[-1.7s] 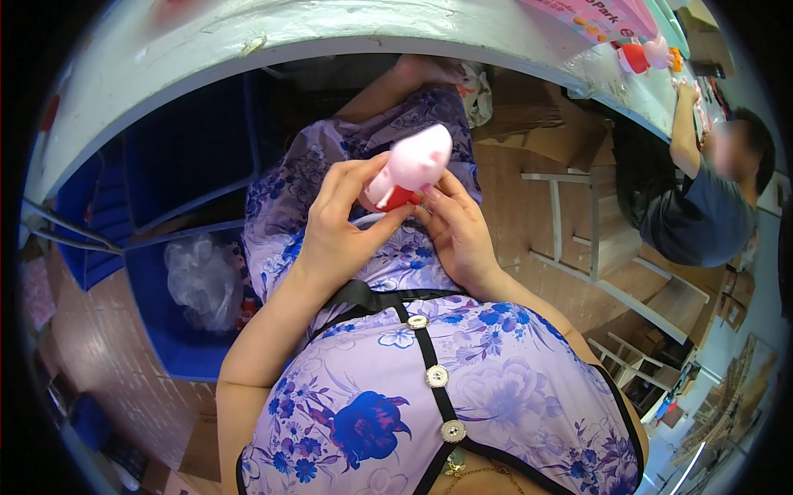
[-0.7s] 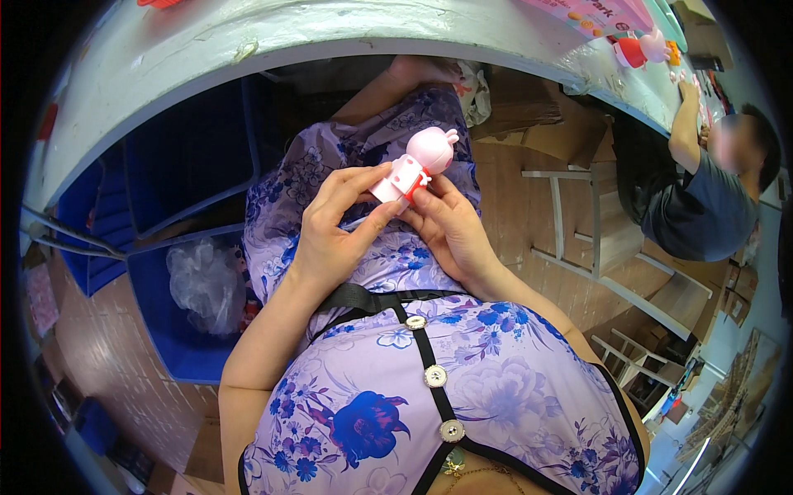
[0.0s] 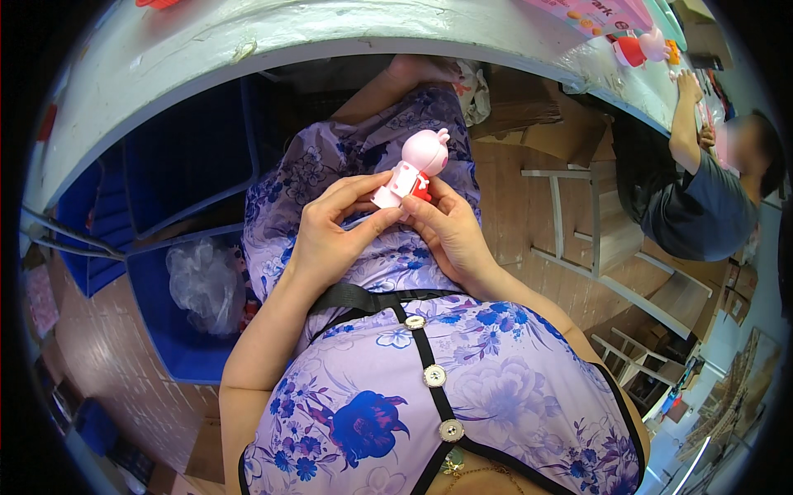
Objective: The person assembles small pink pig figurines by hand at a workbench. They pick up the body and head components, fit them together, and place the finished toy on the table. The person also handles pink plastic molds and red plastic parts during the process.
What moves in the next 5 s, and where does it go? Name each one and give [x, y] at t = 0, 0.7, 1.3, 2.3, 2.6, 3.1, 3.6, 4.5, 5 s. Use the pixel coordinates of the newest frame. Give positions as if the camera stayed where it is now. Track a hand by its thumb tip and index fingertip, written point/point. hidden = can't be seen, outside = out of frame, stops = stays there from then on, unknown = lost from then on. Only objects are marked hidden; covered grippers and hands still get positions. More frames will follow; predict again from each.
pink pig figurine with red dress: [414, 171] [413, 175] [409, 171] [410, 171] [410, 170] [410, 165] [414, 165] [392, 157] [401, 163]
left hand: [393, 215]/[390, 175] [390, 208]/[389, 177] [392, 213]/[387, 175] [386, 201]/[384, 171] [387, 203]/[382, 170] [390, 217]/[384, 176] [391, 222]/[389, 183] [368, 187]/[367, 163] [385, 205]/[380, 162]

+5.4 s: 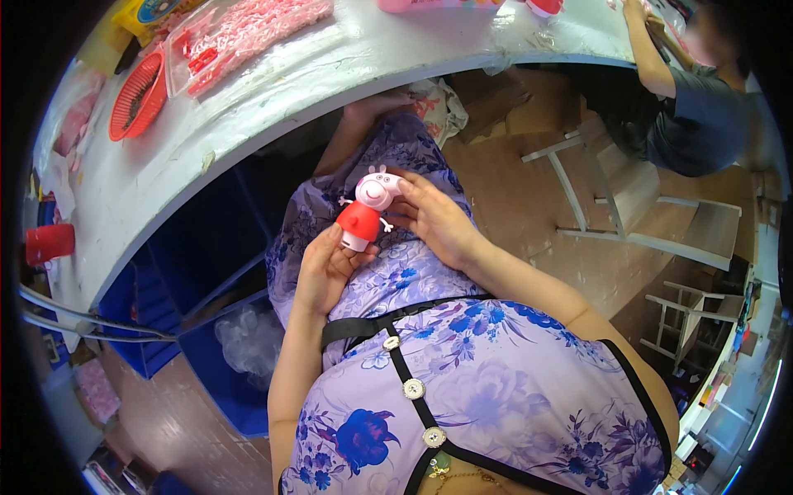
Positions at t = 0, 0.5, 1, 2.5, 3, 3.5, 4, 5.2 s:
pink pig figurine with red dress: [367, 208] [361, 207] [367, 213] [370, 211] [379, 217] [387, 207] [502, 26] [601, 11]
left hand: [333, 227]/[359, 220] [321, 218]/[356, 218] [332, 224]/[348, 215] [347, 233]/[336, 204] [356, 243]/[345, 212] [365, 239]/[348, 202] [469, 80]/[474, 32] [290, 52]/[289, 31]
right hand: [403, 183]/[384, 176] [398, 184]/[382, 174] [383, 197]/[372, 181] [393, 195]/[373, 183] [402, 202]/[381, 190] [420, 192]/[399, 169] [515, 54]/[491, 22] [605, 10]/[598, 9]

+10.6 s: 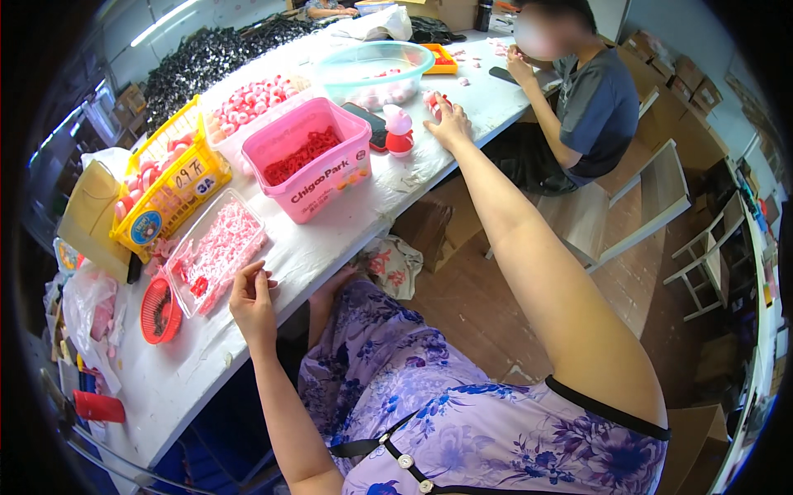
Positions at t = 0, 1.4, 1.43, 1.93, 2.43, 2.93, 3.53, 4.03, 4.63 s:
pink pig figurine with red dress: [436, 105] [469, 91] [464, 94] [450, 100] stops
left hand: [261, 273]/[263, 263] [271, 262]/[271, 252] [270, 263]/[271, 253] [271, 264]/[270, 255] [269, 266]/[269, 257] [263, 267]/[267, 260] outside outside outside
right hand: [425, 125]/[439, 93] [455, 97]/[455, 95] [455, 97]/[458, 94] [454, 109]/[455, 87] stops

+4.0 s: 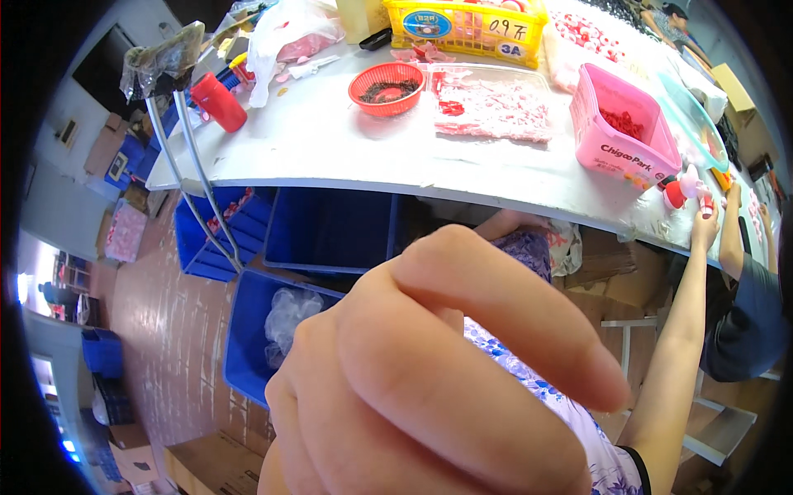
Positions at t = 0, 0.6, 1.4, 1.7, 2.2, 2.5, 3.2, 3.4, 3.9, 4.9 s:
pink pig figurine with red dress: [705, 202] [705, 202] [706, 202] [706, 204] [703, 205] [685, 209] [586, 227] [532, 227] [503, 230] [484, 273]
left hand: outside outside outside outside outside [563, 404]/[595, 357] [537, 297]/[545, 258] [510, 244]/[511, 211] [493, 251]/[492, 228] [478, 292]/[475, 271]
right hand: [701, 209]/[714, 199] [701, 210]/[714, 200] [701, 209]/[714, 198] [701, 210]/[713, 200] [697, 204]/[708, 196] [700, 203]/[712, 202] [602, 266]/[604, 233] [556, 255]/[541, 226] [529, 258]/[513, 236] [514, 291]/[492, 279]

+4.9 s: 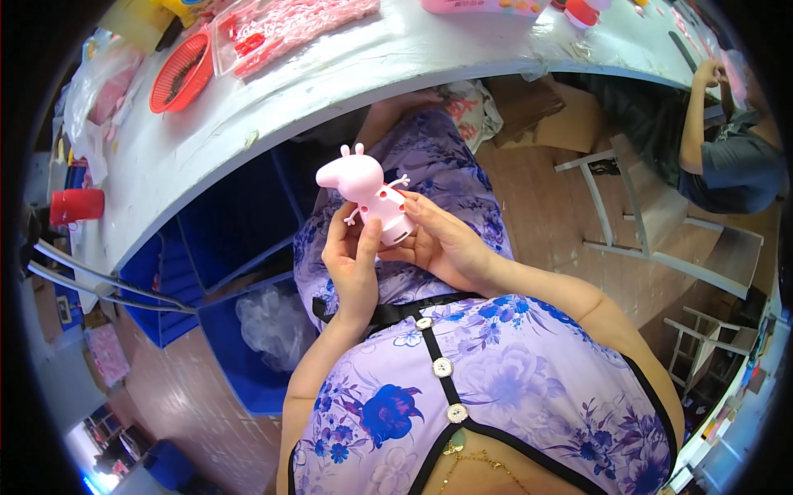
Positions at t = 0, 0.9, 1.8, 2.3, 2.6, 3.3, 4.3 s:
pink pig figurine with red dress: [370, 196] [373, 195] [373, 194] [393, 182] [391, 189] [377, 196] [404, 176]
left hand: [373, 221]/[361, 197] [372, 219]/[365, 195] [372, 218]/[366, 195] [382, 226]/[370, 188] [388, 232]/[376, 192] [373, 225]/[368, 192] [387, 223]/[379, 189]
right hand: [413, 199]/[385, 195] [411, 198]/[387, 196] [411, 200]/[388, 195] [407, 220]/[420, 170] [398, 236]/[416, 177] [400, 238]/[400, 184] [411, 209]/[410, 175]

